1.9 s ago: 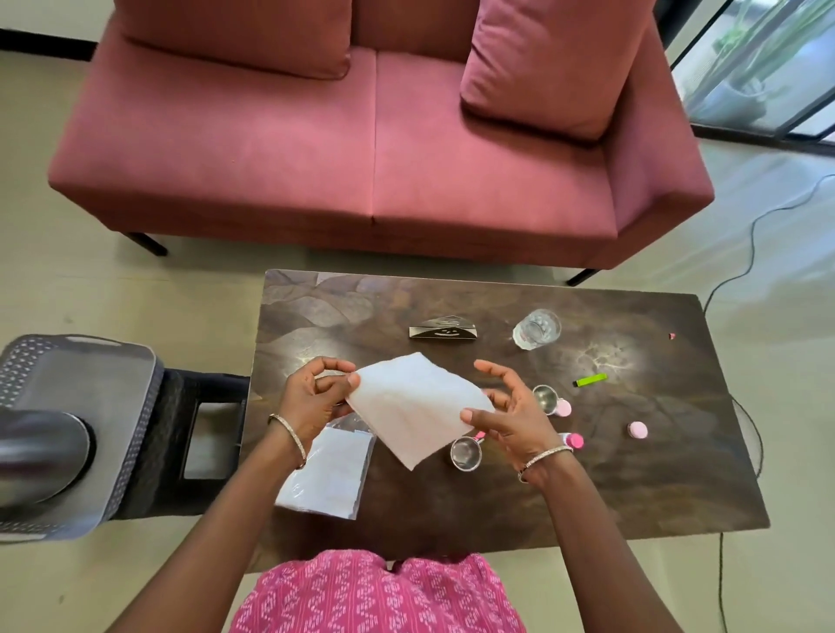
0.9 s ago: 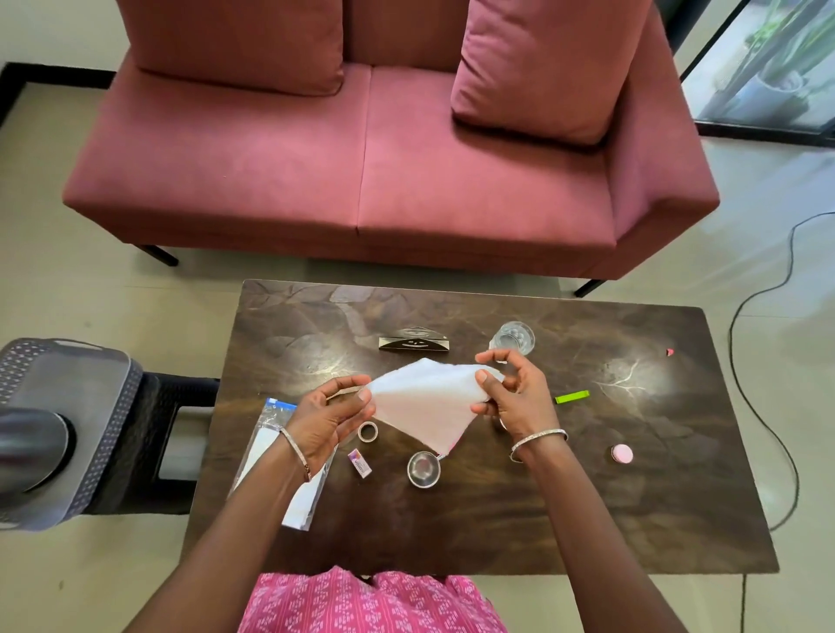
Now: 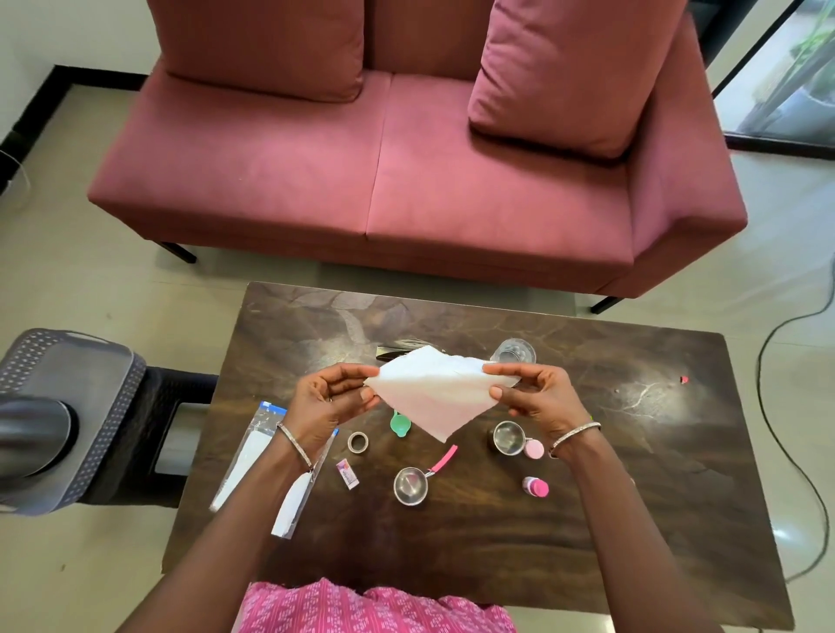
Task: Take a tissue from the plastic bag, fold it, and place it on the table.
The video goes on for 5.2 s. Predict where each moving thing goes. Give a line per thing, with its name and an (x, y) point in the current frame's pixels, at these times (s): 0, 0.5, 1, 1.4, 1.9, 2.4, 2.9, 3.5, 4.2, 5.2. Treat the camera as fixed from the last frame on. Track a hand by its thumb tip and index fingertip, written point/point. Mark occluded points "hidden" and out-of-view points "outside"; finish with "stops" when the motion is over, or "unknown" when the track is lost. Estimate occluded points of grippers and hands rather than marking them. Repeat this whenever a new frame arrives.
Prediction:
white paper tissue: (437, 390) (437, 401) (433, 398) (439, 385) (422, 361) (415, 357) (413, 352) (416, 339) (426, 339) (433, 356)
left hand: (373, 398)/(376, 376) (358, 403)/(372, 393) (374, 406)/(372, 394) (386, 387)/(384, 373) (374, 340)/(381, 347) (380, 342)/(382, 347) (376, 349)/(380, 350) (376, 340)/(384, 339) (384, 344)/(389, 342) (392, 342)/(387, 344)
right hand: (490, 394)/(487, 371) (496, 383)/(488, 371) (488, 395)/(487, 377) (482, 377)/(482, 374) (457, 349)/(459, 347) (442, 349)/(446, 349) (443, 353)/(443, 354) (449, 348)/(446, 348) (459, 351)/(459, 351) (436, 342)/(439, 350)

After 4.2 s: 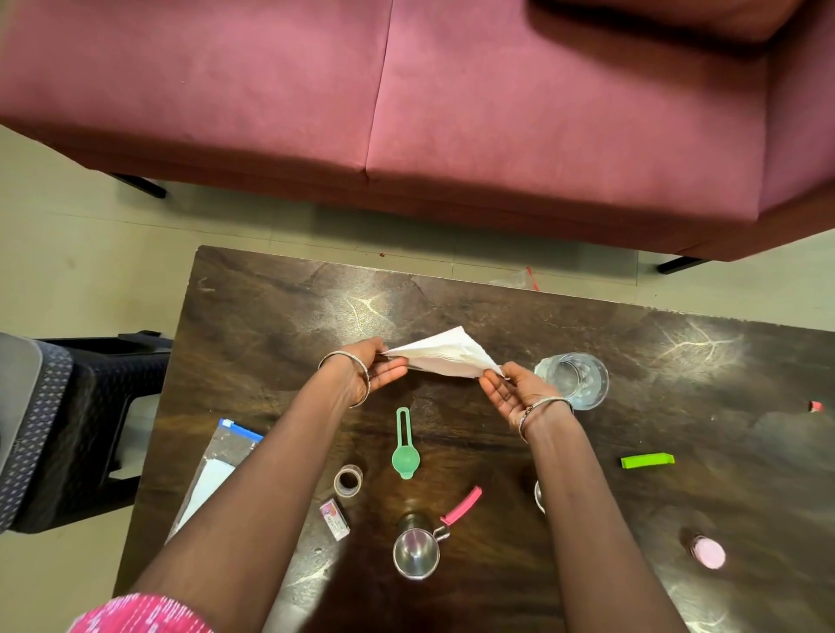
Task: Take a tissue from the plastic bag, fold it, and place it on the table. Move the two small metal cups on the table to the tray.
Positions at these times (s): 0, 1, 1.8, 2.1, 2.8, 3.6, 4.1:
white paper tissue: (446, 355) (454, 383) (438, 369) (429, 365) (428, 363) (425, 356) (425, 356)
left hand: (383, 355)/(390, 355) (395, 352)/(387, 359) (392, 357)/(393, 360) (385, 352)/(385, 359) (366, 359)/(374, 366) (345, 394)/(351, 395) (233, 510)/(239, 517)
right hand: (494, 371)/(495, 373) (460, 361)/(464, 367) (466, 362)/(468, 364) (478, 370)/(470, 374) (478, 364)/(478, 373) (478, 392)/(468, 398) (382, 508)/(374, 516)

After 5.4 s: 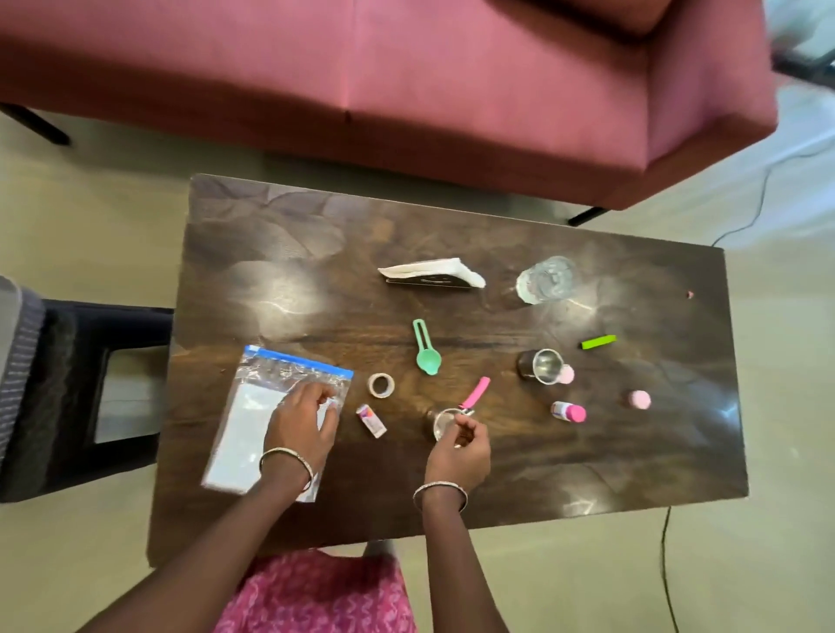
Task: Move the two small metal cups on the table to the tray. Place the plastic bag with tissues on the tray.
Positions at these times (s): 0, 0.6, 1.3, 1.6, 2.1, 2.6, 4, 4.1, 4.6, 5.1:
small steel cup: (447, 424) (457, 428) (428, 405) (351, 404) outside outside outside stops
small steel cup: (543, 365) (538, 366) (503, 378) (431, 386) (141, 373) outside outside stops
clear zip bag of tissues: (267, 424) (267, 424) (267, 424) (267, 424) (267, 424) (267, 424) (267, 424) (267, 424) (267, 424) (284, 429)
left hand: (331, 407)/(330, 398) (464, 448)/(459, 406) (453, 424)/(422, 385) (380, 425)/(343, 384) outside outside outside outside (179, 366)/(183, 370) (243, 381)/(231, 379)
right hand: (454, 426)/(453, 416) (554, 377)/(574, 355) (498, 403)/(520, 363) (428, 428)/(428, 372) (114, 426)/(92, 357) outside (17, 341)/outside (72, 363)/(59, 345) (314, 419)/(310, 408) (327, 399)/(339, 377)

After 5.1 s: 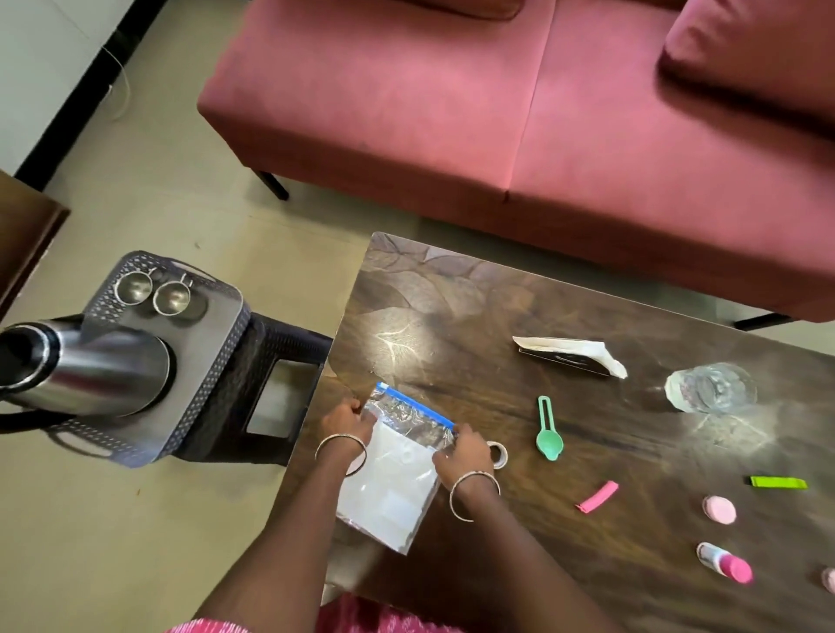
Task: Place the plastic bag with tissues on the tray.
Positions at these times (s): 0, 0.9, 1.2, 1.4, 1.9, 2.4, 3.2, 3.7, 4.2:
clear zip bag of tissues: (394, 470) (406, 479) (360, 600) outside outside outside (100, 412) (76, 273) (101, 287)
left hand: (372, 413)/(362, 409) (386, 482)/(389, 483) (314, 559)/(321, 548) outside unknown
right hand: (440, 453)/(454, 433) (383, 466)/(386, 443) (344, 569)/(341, 541) outside/(258, 607) unknown

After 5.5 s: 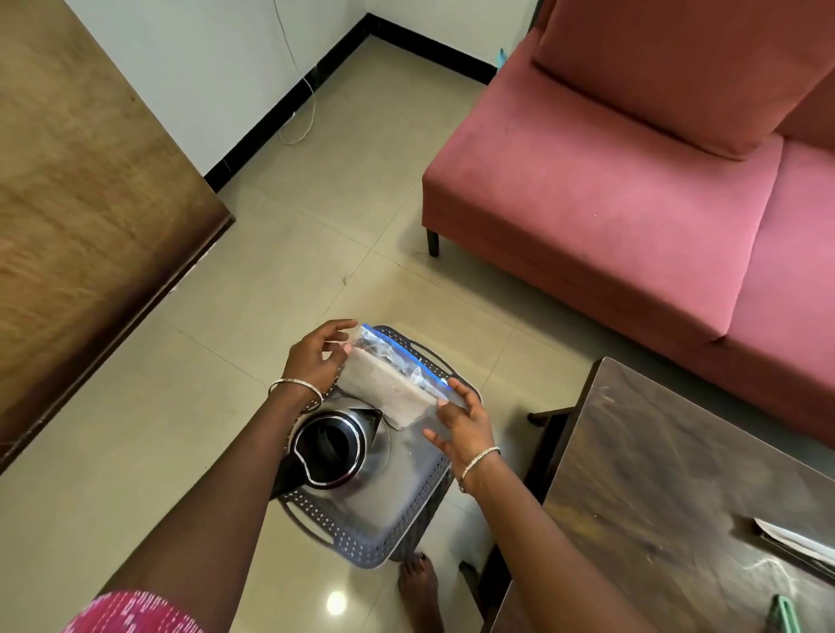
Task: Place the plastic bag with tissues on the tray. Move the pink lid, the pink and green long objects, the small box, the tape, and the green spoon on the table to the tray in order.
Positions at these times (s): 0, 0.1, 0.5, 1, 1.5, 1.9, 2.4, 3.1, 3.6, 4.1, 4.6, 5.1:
small jar with pale pink lid: outside outside outside outside outside outside outside outside outside outside (539, 573) (446, 432)
small jar with pale pink lid: hidden hidden hidden outside outside outside outside outside outside outside (649, 615) (491, 460)
left hand: (350, 349)/(357, 326) (339, 349)/(348, 326) (356, 352)/(365, 343) (513, 477)/(530, 473) outside outside outside outside outside outside (556, 618)/(551, 574) (448, 449)/(450, 421)
right hand: (439, 403)/(444, 384) (439, 404)/(445, 384) (461, 421)/(467, 399) (608, 527)/(589, 506) outside outside outside outside outside outside outside/(655, 605) (482, 468)/(492, 448)

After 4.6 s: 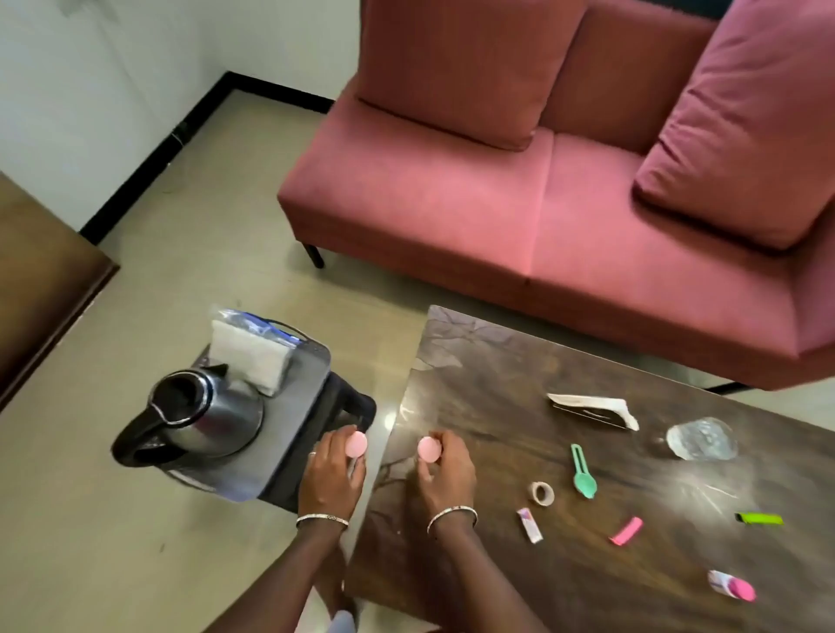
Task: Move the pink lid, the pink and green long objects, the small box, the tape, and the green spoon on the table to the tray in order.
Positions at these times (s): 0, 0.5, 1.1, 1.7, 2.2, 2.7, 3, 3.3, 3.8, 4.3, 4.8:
small jar with pale pink lid: (355, 445) (293, 376) (306, 364) (304, 364) (300, 364) (300, 364) (300, 364) hidden hidden hidden hidden
small jar with pale pink lid: (429, 449) (325, 385) (317, 367) (315, 368) (316, 368) (316, 368) (316, 368) hidden hidden hidden hidden
long pink plastic clip: (628, 531) (628, 531) (628, 531) (628, 531) (628, 531) (628, 531) (628, 531) (628, 531) (632, 524) (636, 514) (654, 502)
long lime green plastic clip: (759, 518) (759, 518) (759, 518) (759, 518) (759, 518) (759, 518) (759, 518) (759, 518) (759, 517) (744, 524) (684, 515)
left hand: (363, 467)/(355, 438) (291, 384)/(291, 364) (300, 367)/(303, 352) (305, 369)/(300, 352) (328, 408)/(332, 405) (453, 490)/(453, 489) (544, 525)/(546, 523) (609, 532)/(603, 531) (647, 537)/(632, 517) (645, 517)/(640, 515) (666, 501)/(667, 498)
right hand: (424, 461)/(430, 440) (315, 390)/(325, 375) (316, 367)/(319, 359) (312, 372)/(319, 358) (379, 416)/(376, 411) (522, 502)/(518, 496) (639, 560)/(633, 551) (730, 568)/(724, 553) (751, 533)/(756, 506) (745, 535)/(756, 527) (685, 512)/(682, 508)

